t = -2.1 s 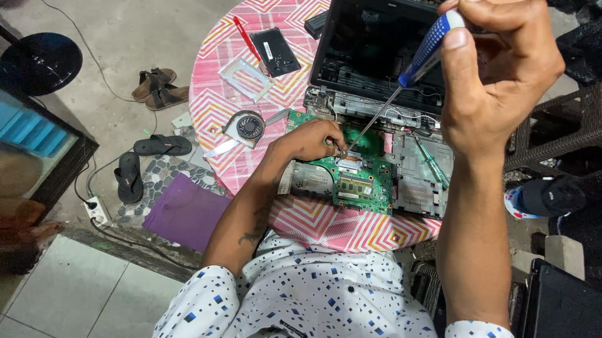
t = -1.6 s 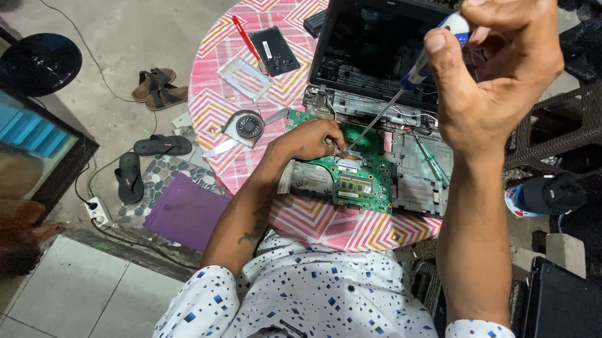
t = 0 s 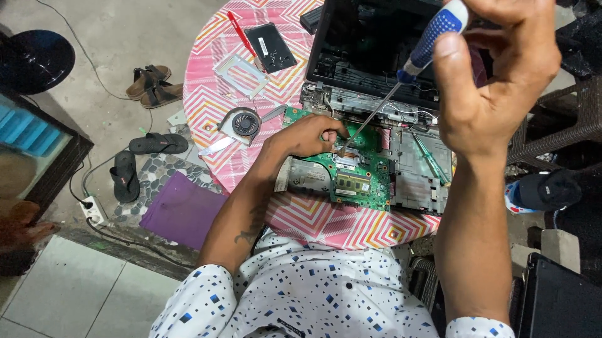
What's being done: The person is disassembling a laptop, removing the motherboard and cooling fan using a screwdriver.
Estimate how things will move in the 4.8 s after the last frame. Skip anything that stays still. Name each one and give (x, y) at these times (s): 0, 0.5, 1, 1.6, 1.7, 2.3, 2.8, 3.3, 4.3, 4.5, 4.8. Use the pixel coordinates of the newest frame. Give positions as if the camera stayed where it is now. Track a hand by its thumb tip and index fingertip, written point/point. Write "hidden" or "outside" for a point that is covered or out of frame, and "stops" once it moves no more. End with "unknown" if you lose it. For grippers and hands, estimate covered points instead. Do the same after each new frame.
blue and white screwdriver: (404, 77) (406, 75) (409, 78) (409, 77) (406, 76) (407, 79) (408, 80) (404, 78) (429, 79) (571, 107) (415, 175)
left hand: (329, 141)/(345, 138) (331, 141)/(345, 140) (331, 142)/(345, 140) (331, 143)/(345, 140) (331, 143)/(345, 140) (331, 142)/(345, 140) (332, 143)/(343, 139) (331, 141)/(345, 140) (334, 143)/(342, 141) (327, 124)/(337, 117) (284, 156)/(281, 141)
right hand: (449, 35)/(467, 14) (435, 28)/(471, 18) (450, 20)/(478, 13) (445, 26)/(471, 16) (457, 25)/(475, 14) (448, 22)/(474, 19) (430, 11)/(472, 30) (465, 23)/(477, 13) (397, 89)/(373, 108) (536, 107)/(475, 122) (407, 190)/(404, 201)

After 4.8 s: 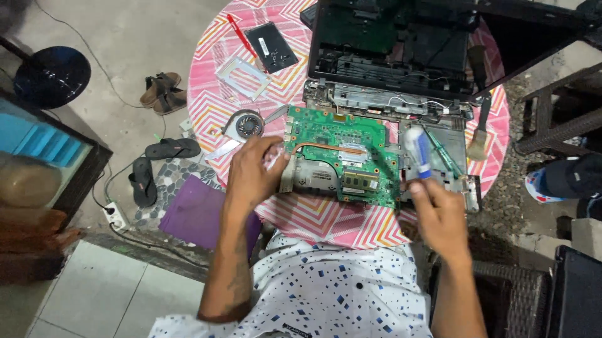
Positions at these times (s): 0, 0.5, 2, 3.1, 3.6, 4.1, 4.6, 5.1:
blue and white screwdriver: (423, 172) (387, 181) (450, 190) (494, 222) stops
green laptop motherboard: (346, 153) (345, 152) (351, 157) (431, 168) (441, 166) stops
left hand: (287, 158)/(283, 144) (291, 172)/(280, 148) (298, 164)/(287, 142) (377, 168)/(367, 135) (334, 152)/(335, 136) (327, 113)/(334, 113) (287, 78)/(290, 78) (288, 84)/(295, 87)
right hand: (415, 188)/(412, 199) (381, 205)/(385, 191) (417, 207)/(424, 198) (480, 219)/(473, 223) (480, 217)/(479, 228) (492, 216)/(476, 221) (478, 214)/(481, 229) (477, 215)/(479, 230)

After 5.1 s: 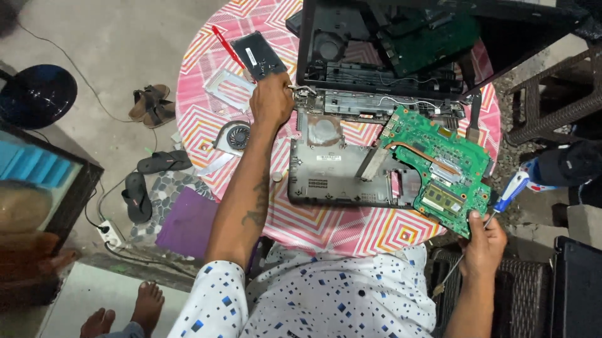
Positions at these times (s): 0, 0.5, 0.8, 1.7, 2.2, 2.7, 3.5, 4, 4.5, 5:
blue and white screwdriver: (489, 219) (487, 216) (488, 217) (499, 227) (458, 229) (404, 226) (403, 231) (402, 232) (398, 236) (396, 240)
green laptop motherboard: (438, 165) (440, 167) (443, 166) (452, 166) stops
left hand: (278, 89)/(285, 92) (289, 85)/(295, 80) (288, 86)/(294, 83) (287, 86)/(290, 75) (289, 85)/(296, 85) (296, 90)/(297, 89) (297, 94)/(307, 85) (297, 93)/(297, 90) (283, 89)/(291, 81) (291, 84)/(294, 82)
right hand: (475, 210)/(478, 225) (474, 210)/(474, 225) (475, 211)/(475, 229) (493, 220)/(482, 231) (450, 235)/(444, 243) (402, 232)/(405, 246) (405, 235)/(405, 240) (402, 235)/(400, 233) (398, 235)/(398, 234) (395, 230)/(398, 236)

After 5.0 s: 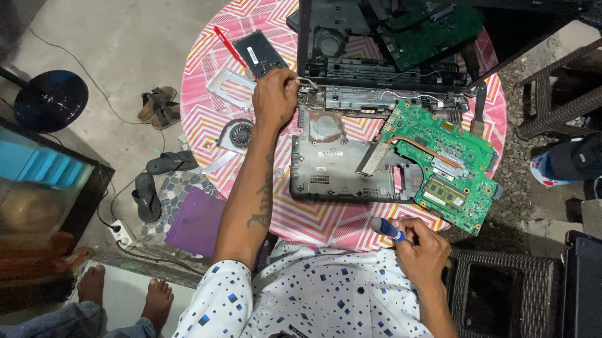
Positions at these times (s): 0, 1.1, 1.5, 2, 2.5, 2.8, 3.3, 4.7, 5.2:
blue and white screwdriver: (399, 236) (397, 236) (397, 237) (395, 228) (426, 155) (423, 156) (424, 157) (434, 167) (434, 167)
laptop cooling fan: (237, 135) (237, 135) (237, 135) (237, 135) (240, 134) (242, 134) (242, 136) (351, 203) (354, 202)
left hand: (291, 83)/(295, 81) (297, 81)/(301, 78) (297, 87)/(302, 80) (289, 86)/(295, 80) (270, 55)/(274, 55) (232, 121)/(226, 112) (254, 148)/(224, 113) (370, 219)/(359, 176) (353, 200)/(344, 173)
right hand: (397, 226)/(401, 232) (395, 226)/(401, 231) (395, 226)/(401, 232) (395, 234)/(400, 226) (423, 156)/(428, 153) (422, 163)/(430, 153) (425, 180)/(440, 170) (367, 217)/(366, 211) (374, 212)/(369, 208)

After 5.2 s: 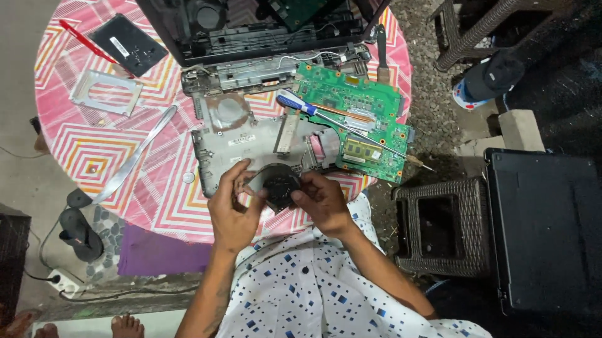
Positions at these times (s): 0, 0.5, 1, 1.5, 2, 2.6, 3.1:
laptop cooling fan: (277, 186) (274, 187) (274, 188) (281, 181) (279, 184) (224, 123) (223, 112)
left hand: (266, 188)/(249, 162) (252, 186)/(253, 171) (250, 186)/(252, 173) (250, 189)/(245, 167) (291, 207)/(258, 164) (235, 152)/(208, 106) (225, 134)/(215, 87)
right hand: (295, 192)/(292, 188) (294, 193)/(292, 190) (293, 193)/(291, 189) (302, 188)/(302, 172) (298, 191)/(299, 168) (298, 193)/(293, 177) (294, 193)/(289, 180)

